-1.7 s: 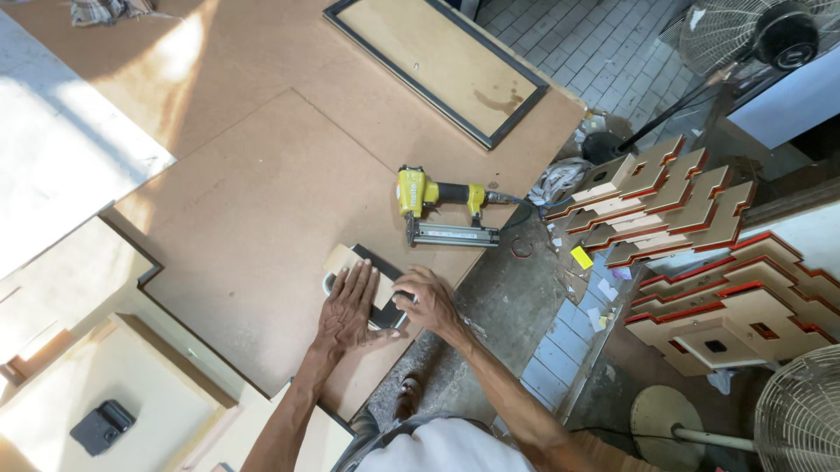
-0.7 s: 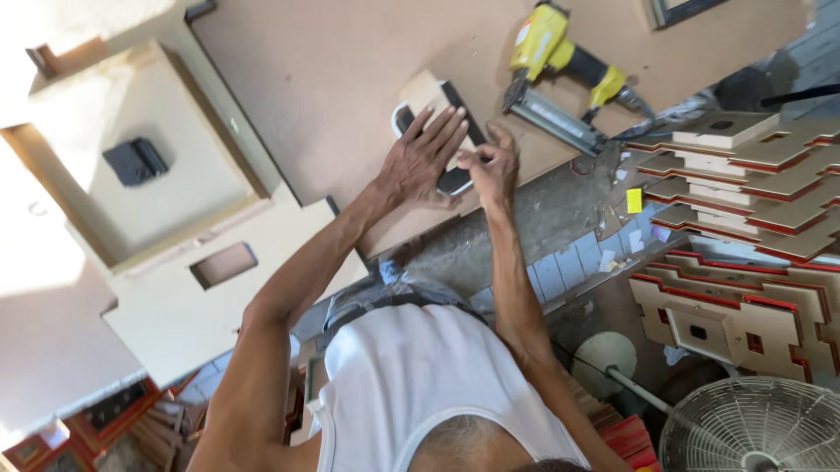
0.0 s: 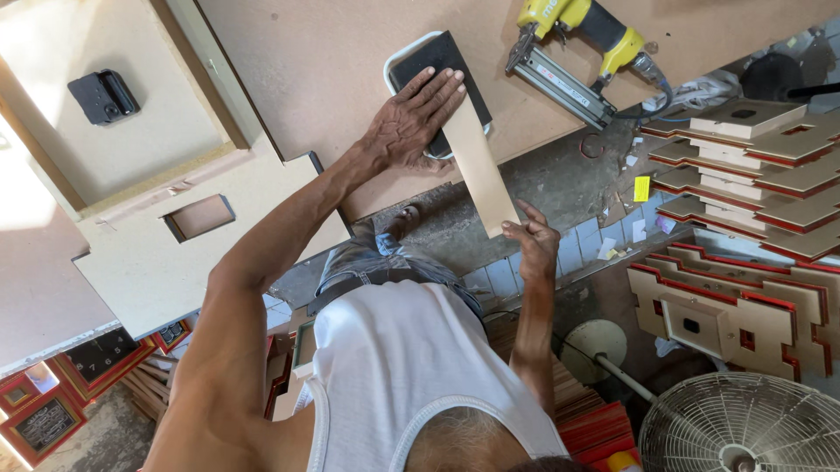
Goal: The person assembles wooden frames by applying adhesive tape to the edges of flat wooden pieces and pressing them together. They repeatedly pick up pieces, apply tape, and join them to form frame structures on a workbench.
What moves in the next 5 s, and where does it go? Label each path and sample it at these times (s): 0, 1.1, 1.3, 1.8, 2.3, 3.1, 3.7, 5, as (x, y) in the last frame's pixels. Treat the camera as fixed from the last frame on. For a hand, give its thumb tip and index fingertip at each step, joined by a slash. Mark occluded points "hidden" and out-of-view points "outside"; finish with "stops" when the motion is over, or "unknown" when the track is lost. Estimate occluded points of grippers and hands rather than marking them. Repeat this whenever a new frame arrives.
tan adhesive tape strip: (475, 160) (375, 247) (331, 263) (427, 134) (451, 133) (405, 93) stops
wooden clock frame panel: (112, 115) (112, 115) (112, 115) (112, 115) (112, 115) (112, 115) (112, 115) (160, 300)
left hand: (456, 167)/(461, 86) (357, 251)/(354, 233) (276, 263)/(273, 255) unknown
right hand: (509, 225)/(510, 228) (401, 260)/(413, 258) (371, 277)/(384, 273) (491, 175)/(494, 176) (472, 168)/(475, 176) (495, 164)/(508, 137) (313, 252)/(288, 218) (308, 312)/(249, 323)

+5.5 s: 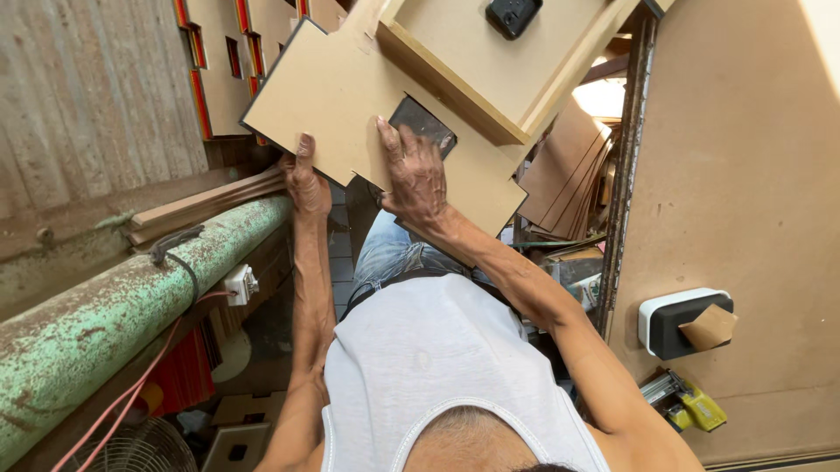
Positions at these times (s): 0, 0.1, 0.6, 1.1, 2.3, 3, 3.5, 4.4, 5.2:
wooden clock frame panel: (440, 72) (411, 68) (373, 66) (445, 20) outside outside outside stops
wooden clock frame panel: outside outside outside outside outside outside outside outside (738, 80)
left hand: (303, 137)/(311, 129) (277, 129)/(286, 150) (298, 5)/(288, 34) outside (377, 83)/(378, 101) (377, 74)/(380, 90) (389, 79)/(389, 95) outside outside
right hand: (390, 181)/(382, 116) (372, 183)/(358, 113) (362, 141)/(353, 49) (448, 58)/(450, 17) outside outside outside (684, 88)/(662, 116) (709, 230)/(697, 243)

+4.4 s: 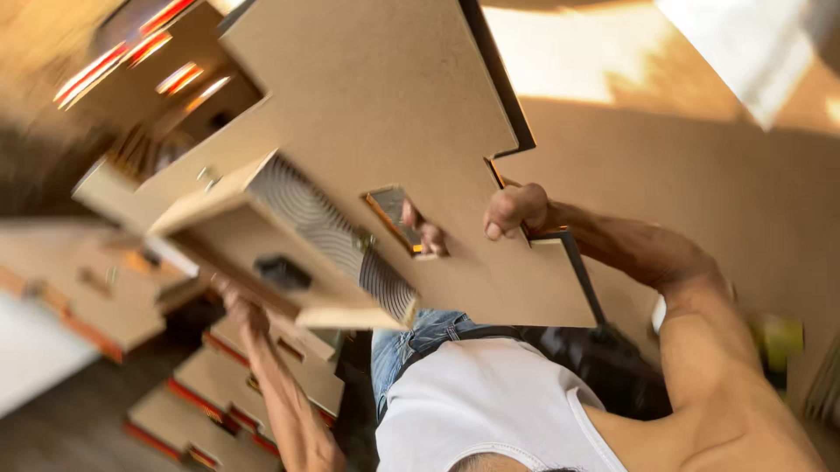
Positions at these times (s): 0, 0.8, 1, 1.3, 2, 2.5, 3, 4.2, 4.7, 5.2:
tan adhesive tape strip: (710, 308) (710, 308) (710, 308) (716, 317) (679, 328) (694, 337) (681, 269) (522, 237) (514, 224) (520, 218)
wooden clock frame panel: (322, 229) (562, 144) (581, 150) (594, 162) stops
left hand: (234, 274)/(239, 262) (379, 66)/(365, 75) (375, 58)/(364, 59) (467, 89)/(465, 77) (638, 337)/(656, 332) (514, 215)/(525, 157) (569, 248)/(581, 181) (465, 216)/(466, 205) (458, 186)/(457, 179) (470, 176)/(463, 167)
right hand: (507, 212)/(513, 228) (621, 222)/(624, 225) (632, 243)/(661, 240) (669, 320)/(708, 312) (661, 370)/(678, 369) (683, 386)/(688, 386) (733, 359)/(729, 367) (567, 265)/(568, 263) (565, 267)/(570, 266) (571, 261)/(576, 263)

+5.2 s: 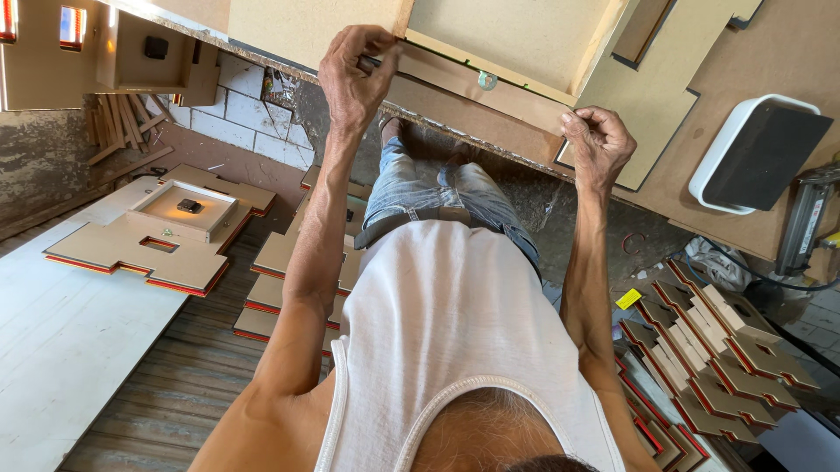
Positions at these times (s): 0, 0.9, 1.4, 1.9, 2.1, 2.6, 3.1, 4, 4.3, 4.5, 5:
tan adhesive tape strip: (479, 89) (479, 113) (480, 89) (482, 82) (485, 86) (475, 90) (474, 91) (489, 80) (491, 77) (488, 74) (477, 68)
left hand: (401, 46)/(387, 38) (419, 75)/(397, 34) (406, 43)/(399, 37) (409, 35)/(398, 23) (403, 34)/(395, 26) (390, 44)/(383, 38) (389, 42)/(383, 36) (411, 54)/(421, 22) (406, 38)/(421, 15) (418, 40)/(434, 8) (408, 39)/(429, 2)
right hand: (570, 115)/(577, 115) (568, 154)/(573, 152) (568, 119)/(575, 114) (574, 109)/(581, 107) (570, 111)/(582, 107) (562, 116)/(569, 114) (564, 114)/(570, 112) (560, 99)/(573, 88) (582, 86)/(584, 85) (558, 76)/(571, 73) (577, 79)/(576, 70)

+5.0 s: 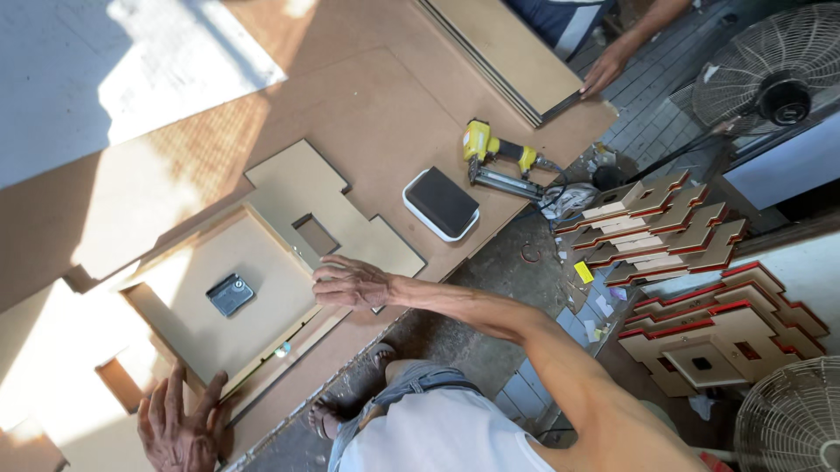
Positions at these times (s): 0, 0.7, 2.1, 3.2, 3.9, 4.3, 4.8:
left hand: (233, 404)/(221, 376) (231, 404)/(231, 386) (280, 356)/(265, 348) (260, 372)/(252, 368) (262, 369)/(252, 361) (260, 364)/(258, 348) (227, 408)/(176, 382)
right hand: (327, 300)/(320, 299) (323, 305)/(321, 302) (300, 338)/(295, 325) (280, 363)/(271, 347) (282, 353)/(269, 346) (282, 351)/(269, 344) (333, 303)/(326, 292)

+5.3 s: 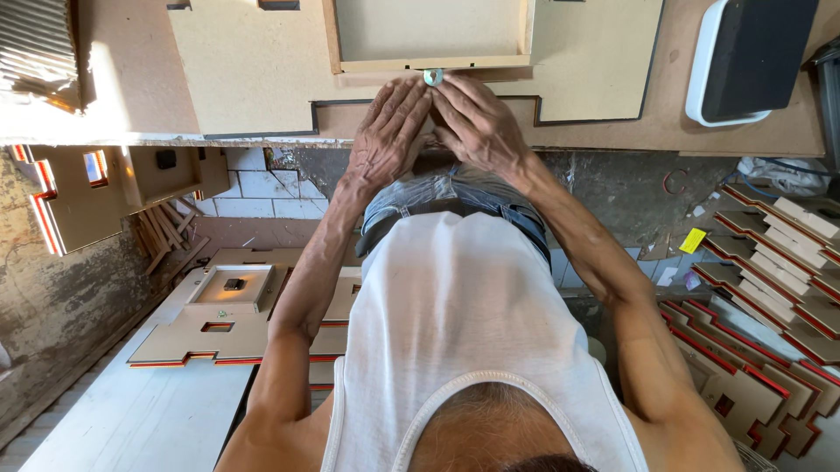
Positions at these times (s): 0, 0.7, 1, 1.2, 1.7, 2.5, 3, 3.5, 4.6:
tan adhesive tape strip: (433, 79) (429, 76) (430, 76) (429, 72) (459, 70) (384, 83) (443, 85) (502, 88) (382, 84)
left hand: (425, 136)/(423, 97) (347, 98)/(311, 68) (355, 69)/(353, 42) (329, 58)/(344, 40) (448, 85)/(457, 33) (504, 56)/(511, 33) (475, 88)/(485, 74) (490, 61)/(514, 48) (506, 68)/(504, 62)
right hand: (434, 131)/(438, 97) (534, 116)/(542, 82) (536, 111)/(540, 78) (534, 114)/(541, 83) (491, 109)/(494, 81) (537, 92)/(556, 68) (497, 112)/(505, 114) (507, 101)/(515, 84) (511, 101)/(522, 80)

